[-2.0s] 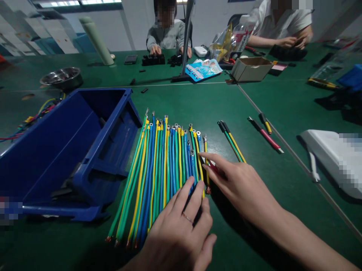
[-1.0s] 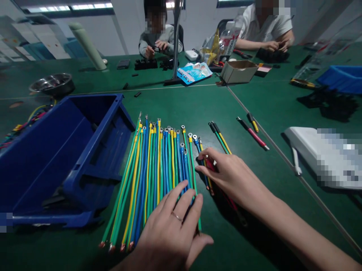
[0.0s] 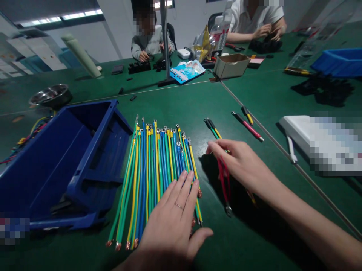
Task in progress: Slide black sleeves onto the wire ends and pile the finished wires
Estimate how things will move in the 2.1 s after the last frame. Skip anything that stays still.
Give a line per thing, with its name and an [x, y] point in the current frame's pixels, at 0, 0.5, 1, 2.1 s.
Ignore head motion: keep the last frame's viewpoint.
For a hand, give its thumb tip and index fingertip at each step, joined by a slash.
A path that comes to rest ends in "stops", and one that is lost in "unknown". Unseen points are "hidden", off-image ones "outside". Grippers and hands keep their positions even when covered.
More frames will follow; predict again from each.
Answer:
red wire with ring terminals: [223, 177] [210, 122] [226, 134] [202, 155]
left hand: [213, 230]/[199, 184] [211, 224]/[199, 188] [213, 230]/[203, 196] [206, 228]/[211, 217]
right hand: [206, 145]/[210, 160] [219, 131]/[217, 132] [218, 156]/[210, 145] [199, 159]/[193, 162]

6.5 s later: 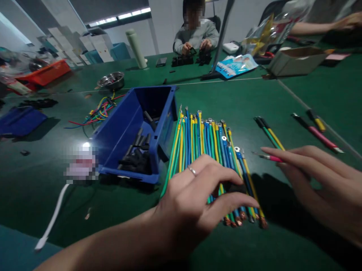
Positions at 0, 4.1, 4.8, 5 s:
red wire with ring terminals: [275, 159] hidden [256, 175] [256, 174]
black sleeve: [233, 187] [239, 176] stops
left hand: [235, 185]/[233, 179] [232, 177]/[229, 177] [229, 173]/[226, 176] [228, 171]/[225, 174]
right hand: [281, 169]/[265, 157] [258, 182]/[242, 172] [255, 183]/[243, 169] [264, 183]/[247, 170]

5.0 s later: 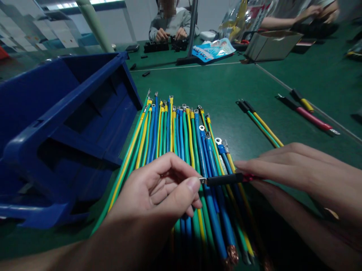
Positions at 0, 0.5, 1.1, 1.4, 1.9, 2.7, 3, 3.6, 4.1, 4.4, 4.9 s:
red wire with ring terminals: [249, 178] [242, 181] [240, 180] [252, 174] [254, 184] [264, 179] [251, 178] [292, 177] [311, 123] [294, 127] [294, 126]
black sleeve: [224, 180] [220, 181] [220, 180] [227, 175] [231, 183] [231, 181] [226, 177] [251, 142] [290, 102] [273, 112] [276, 112]
left hand: [204, 178]/[199, 185] [205, 185]/[200, 184] [209, 187]/[199, 182] [212, 178]/[203, 180] [210, 177]/[203, 190] [208, 177]/[197, 190] [201, 169]/[194, 180] [209, 240]/[243, 200] [217, 229]/[248, 195] [229, 251]/[252, 209] [223, 247]/[250, 209]
right hand: [261, 190]/[234, 172] [265, 185]/[236, 177] [252, 183]/[229, 175] [250, 178]/[231, 169] [255, 188]/[229, 173] [259, 188]/[240, 174] [267, 195]/[242, 188] [277, 171]/[259, 177] [292, 127]/[287, 118] [280, 129]/[281, 118] [287, 134]/[284, 128]

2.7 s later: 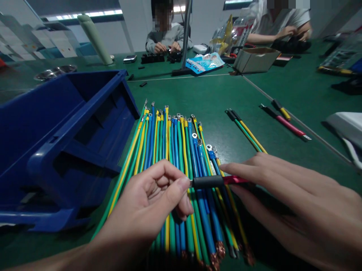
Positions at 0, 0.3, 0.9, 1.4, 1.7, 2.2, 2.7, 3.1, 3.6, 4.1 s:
red wire with ring terminals: [235, 180] [226, 180] [256, 178] [280, 132] [270, 134] [271, 134] [267, 127] [277, 122] [281, 118] [279, 115]
black sleeve: [208, 182] [206, 179] [226, 151] [263, 115] [253, 122] [256, 122] [258, 117] [268, 112] [270, 110] [271, 108]
sleeved green and yellow wire pair: [253, 141] [253, 141] [253, 141] [253, 141] [253, 141] [253, 141] [253, 141] [253, 141] [253, 141] [277, 157]
left hand: [197, 181]/[188, 193] [191, 174]/[185, 184] [201, 239]/[230, 201] [207, 227]/[232, 196] [216, 246]/[236, 208] [212, 244]/[235, 208] [210, 242]/[236, 210] [211, 244]/[235, 211] [212, 242]/[235, 208] [214, 246]/[236, 211]
right hand: [238, 188]/[224, 177] [245, 195]/[227, 190] [252, 174]/[239, 179] [269, 135]/[265, 127] [261, 136]/[262, 126] [267, 140]/[265, 135] [265, 134]/[260, 129] [270, 127]/[267, 121] [257, 127]/[276, 102] [246, 137]/[275, 103]

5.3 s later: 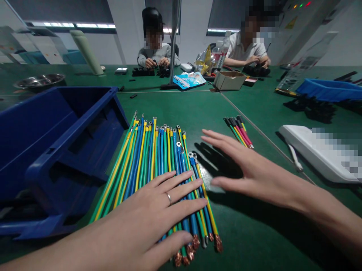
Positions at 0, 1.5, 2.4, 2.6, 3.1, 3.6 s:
yellow-green wire with ring terminal: [207, 202] [212, 199] [208, 200] [209, 200] [214, 198] [207, 203]
left hand: [191, 239]/[211, 206] [195, 241]/[210, 206] [191, 239]/[208, 205] [189, 239]/[207, 205] [190, 232]/[212, 194] [190, 237]/[210, 203]
right hand: [214, 187]/[203, 140] [213, 242]/[183, 171] [211, 249]/[187, 163] [209, 248]/[188, 163] [213, 248]/[190, 162] [210, 258]/[190, 165]

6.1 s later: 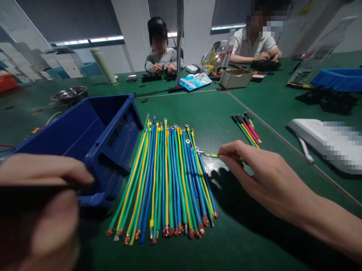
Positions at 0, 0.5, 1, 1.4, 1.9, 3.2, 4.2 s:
yellow-green wire with ring terminal: [218, 156] [216, 178] [204, 182] [199, 184] [208, 179] [211, 176] [211, 175]
black sleeve: hidden [167, 197] [166, 190] [169, 193] [171, 188] [187, 177] [195, 178]
right hand: [224, 160]/[221, 160] [217, 183]/[213, 183] [215, 185]/[205, 185] [209, 187]/[199, 185] [216, 182]/[207, 183] [208, 178]/[196, 170] [208, 183]/[202, 177]

